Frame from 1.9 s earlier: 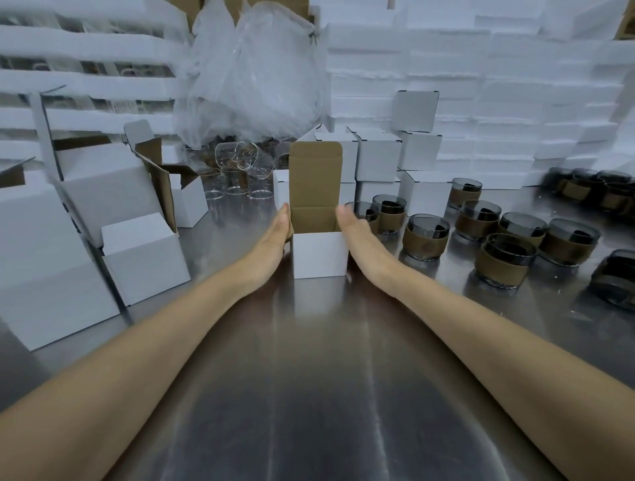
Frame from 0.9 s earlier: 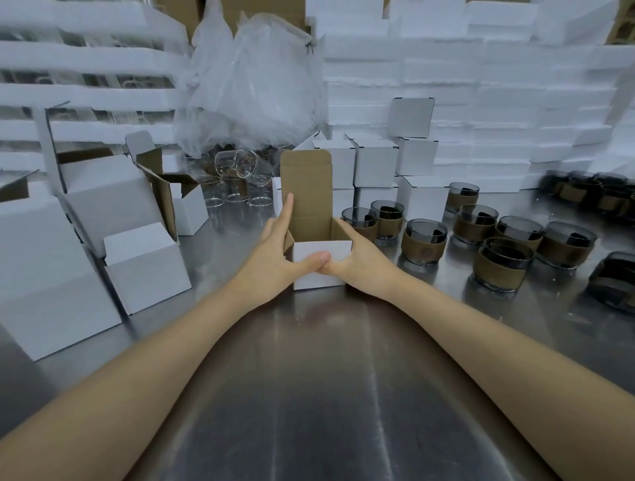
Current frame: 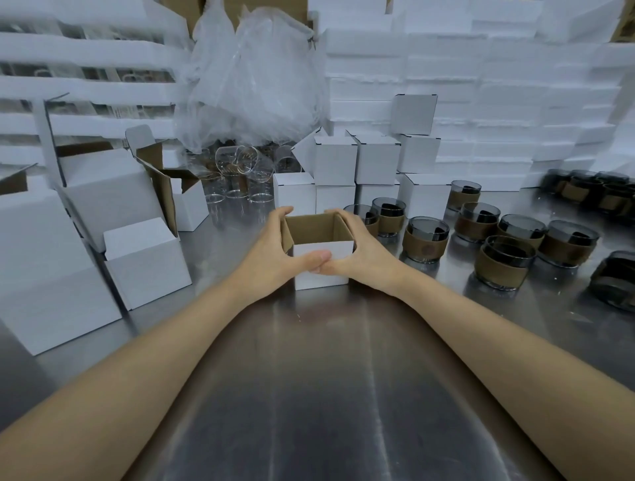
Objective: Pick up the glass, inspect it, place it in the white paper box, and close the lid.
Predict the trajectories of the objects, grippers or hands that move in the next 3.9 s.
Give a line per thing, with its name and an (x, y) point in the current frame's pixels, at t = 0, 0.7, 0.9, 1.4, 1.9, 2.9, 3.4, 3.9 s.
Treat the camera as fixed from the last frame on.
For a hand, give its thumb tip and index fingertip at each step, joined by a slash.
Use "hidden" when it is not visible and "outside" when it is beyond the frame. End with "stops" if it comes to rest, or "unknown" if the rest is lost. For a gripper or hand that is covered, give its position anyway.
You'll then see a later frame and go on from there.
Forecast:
small white paper box: (319, 252) (319, 249) (318, 248) (295, 231) (293, 231) stops
smoky glass with brown sleeve: (364, 218) (364, 218) (364, 218) (354, 224) (340, 235) (349, 206) (352, 208) (355, 214)
left hand: (330, 253)/(297, 204) (327, 249)/(306, 220) (324, 246)/(306, 222) (301, 232)/(251, 198) (302, 231)/(251, 179) (291, 220)/(255, 191) (289, 216)/(255, 192) (291, 218)/(265, 196)
right hand: (309, 267)/(320, 213) (309, 260)/(328, 216) (309, 257)/(322, 221) (357, 231)/(359, 210) (326, 248)/(345, 226) (337, 229)/(359, 184) (370, 193)/(333, 216) (367, 194)/(335, 214)

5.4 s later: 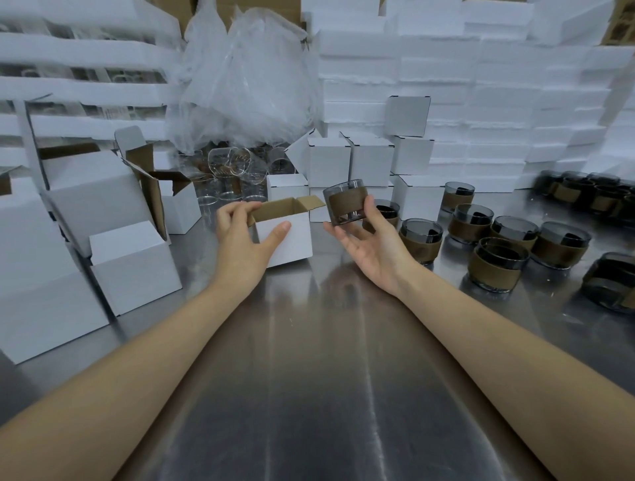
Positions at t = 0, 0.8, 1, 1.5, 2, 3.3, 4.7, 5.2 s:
small white paper box: (283, 231) (283, 231) (283, 232) (286, 234) (289, 234) (290, 233) (316, 252) (319, 243)
smoky glass with brown sleeve: (346, 202) (366, 194) (369, 204) (376, 184) (361, 190) (373, 206) (312, 218) (319, 224)
left hand: (284, 222)/(263, 202) (286, 222)/(259, 198) (286, 222)/(260, 198) (289, 224)/(264, 198) (292, 227)/(267, 199) (292, 228)/(269, 200) (319, 250)/(277, 184) (310, 243)/(265, 198)
right hand: (364, 198)/(341, 205) (386, 194)/(347, 210) (372, 210)/(340, 216) (384, 185)/(358, 193) (360, 221)/(385, 209) (388, 208)/(367, 202) (310, 216)/(317, 206) (372, 213)/(363, 209)

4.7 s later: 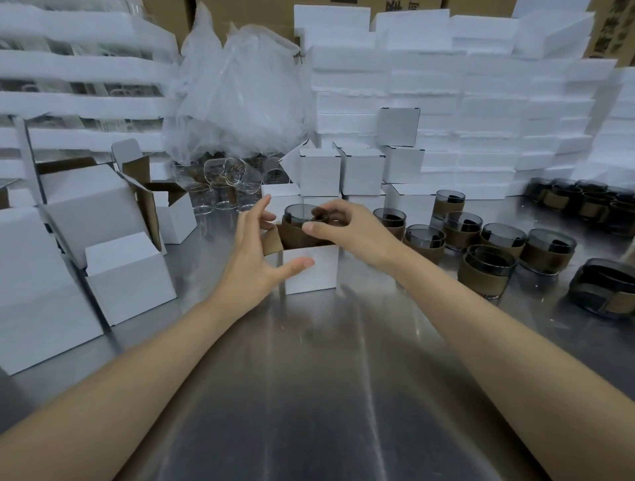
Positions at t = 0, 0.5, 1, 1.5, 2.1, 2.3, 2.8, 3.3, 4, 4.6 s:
small white paper box: (309, 261) (311, 252) (312, 249) (321, 261) (320, 259) (318, 256) (307, 259) (310, 258) (310, 258) (242, 231)
smoky glass with brown sleeve: (304, 227) (312, 233) (315, 234) (312, 242) hidden hidden hidden hidden hidden hidden
left hand: (311, 258)/(270, 194) (302, 252)/(259, 208) (305, 254)/(253, 203) (309, 258)/(295, 205) (314, 255)/(314, 222) (313, 254)/(287, 222) (291, 230)/(301, 226) (299, 233)/(300, 226) (296, 238)/(308, 229) (210, 223)/(211, 222)
right hand: (302, 226)/(309, 215) (364, 222)/(355, 218) (344, 205)/(331, 215) (325, 235)/(335, 200) (345, 208)/(319, 222) (333, 215)/(328, 221) (320, 235)/(308, 223) (324, 235)/(309, 226) (317, 240)/(308, 231) (276, 267)/(246, 219)

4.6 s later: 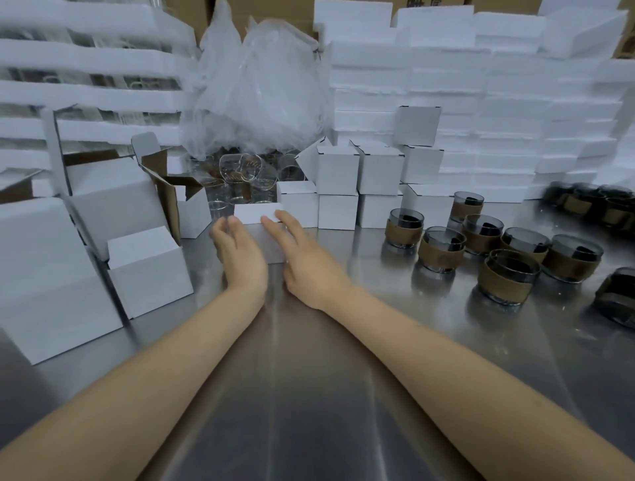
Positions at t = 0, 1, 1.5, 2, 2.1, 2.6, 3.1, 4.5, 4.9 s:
small white paper box: (260, 228) (251, 203) stops
small white paper box: (150, 273) (150, 273) (150, 273) (249, 191) (296, 206) (336, 253) (333, 250) (326, 246) (312, 239)
white paper box with raised lid: (114, 203) (114, 203) (114, 203) (101, 179) (142, 204) (189, 257) stops
left hand: (228, 219)/(229, 217) (243, 224)/(243, 219) unknown
right hand: (292, 266)/(264, 216) (255, 268)/(254, 261) (152, 240)/(151, 234) (304, 195)/(306, 172) (354, 192)/(360, 174) (359, 215)/(351, 207) (337, 220)/(339, 208) (334, 224)/(337, 220) (374, 251)/(380, 216)

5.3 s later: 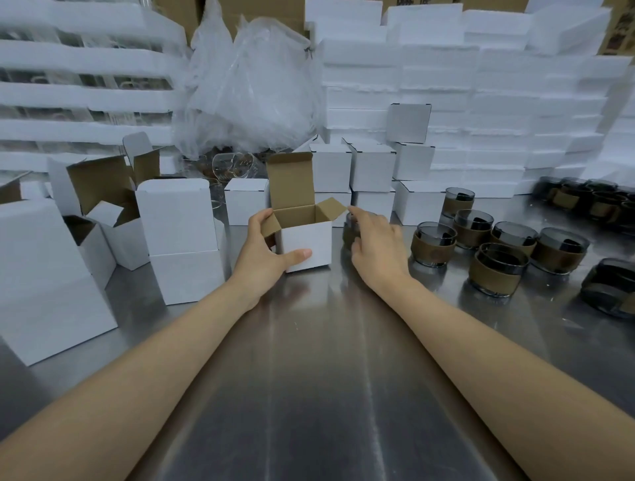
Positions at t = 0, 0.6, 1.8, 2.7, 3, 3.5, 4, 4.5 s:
small white paper box: (302, 234) (277, 225) (296, 232) stops
smoky glass with brown sleeve: (354, 230) (353, 227) (348, 208) (352, 212) (369, 216) (361, 217) (361, 226) (355, 220)
left hand: (310, 252)/(275, 210) (289, 237)/(242, 206) (301, 247)/(265, 207) stops
right hand: (363, 238)/(353, 201) (340, 240)/(359, 217) (345, 222)/(363, 190) (366, 222)/(358, 215) (375, 222)/(347, 217) (373, 216)/(345, 217) (369, 214)/(346, 215) (371, 208)/(348, 213)

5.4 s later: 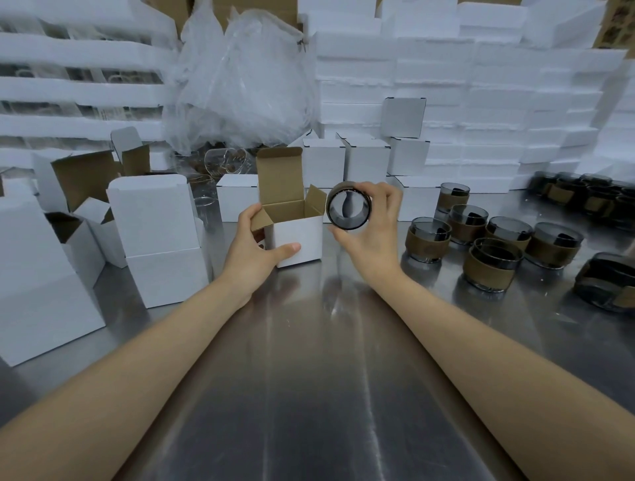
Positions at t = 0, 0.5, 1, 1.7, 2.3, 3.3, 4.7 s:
small white paper box: (294, 229) (294, 229) (294, 231) (311, 239) (314, 242) stops
smoky glass with brown sleeve: (349, 205) (352, 199) (331, 192) (308, 193) (310, 209) hidden hidden
left hand: (299, 243)/(261, 202) (299, 244)/(261, 203) (302, 243)/(264, 202) (310, 249)/(280, 205) (312, 254)/(287, 208) (289, 221)/(301, 224) (292, 221)/(292, 207)
right hand: (334, 225)/(353, 188) (342, 226)/(370, 185) (304, 214)/(344, 163) (294, 193)/(324, 195) (296, 210)/(319, 216) (328, 218)/(332, 177) (315, 224)/(300, 218)

